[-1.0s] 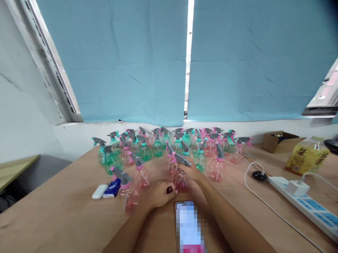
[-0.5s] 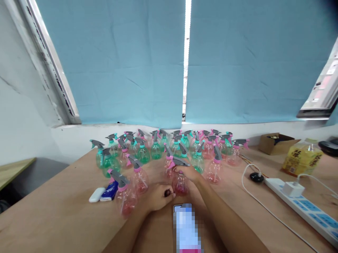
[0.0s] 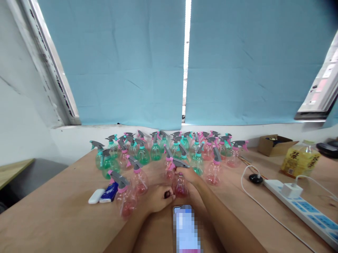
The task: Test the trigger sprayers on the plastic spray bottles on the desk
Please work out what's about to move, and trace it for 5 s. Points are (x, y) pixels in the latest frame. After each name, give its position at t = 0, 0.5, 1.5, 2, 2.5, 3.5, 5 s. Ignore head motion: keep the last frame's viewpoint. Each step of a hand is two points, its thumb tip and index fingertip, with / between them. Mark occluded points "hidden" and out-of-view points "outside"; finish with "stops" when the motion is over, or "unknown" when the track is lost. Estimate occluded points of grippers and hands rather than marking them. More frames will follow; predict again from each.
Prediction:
pink spray bottle with grey trigger: (179, 181) (179, 181) (179, 181) (179, 181) (179, 181) (170, 170) (152, 170)
right hand: (177, 171)/(172, 170) (176, 172)/(174, 171) (176, 171)/(175, 169) (176, 172)/(173, 172) (176, 171)/(174, 172) (178, 155)/(174, 159) (165, 149)/(168, 142)

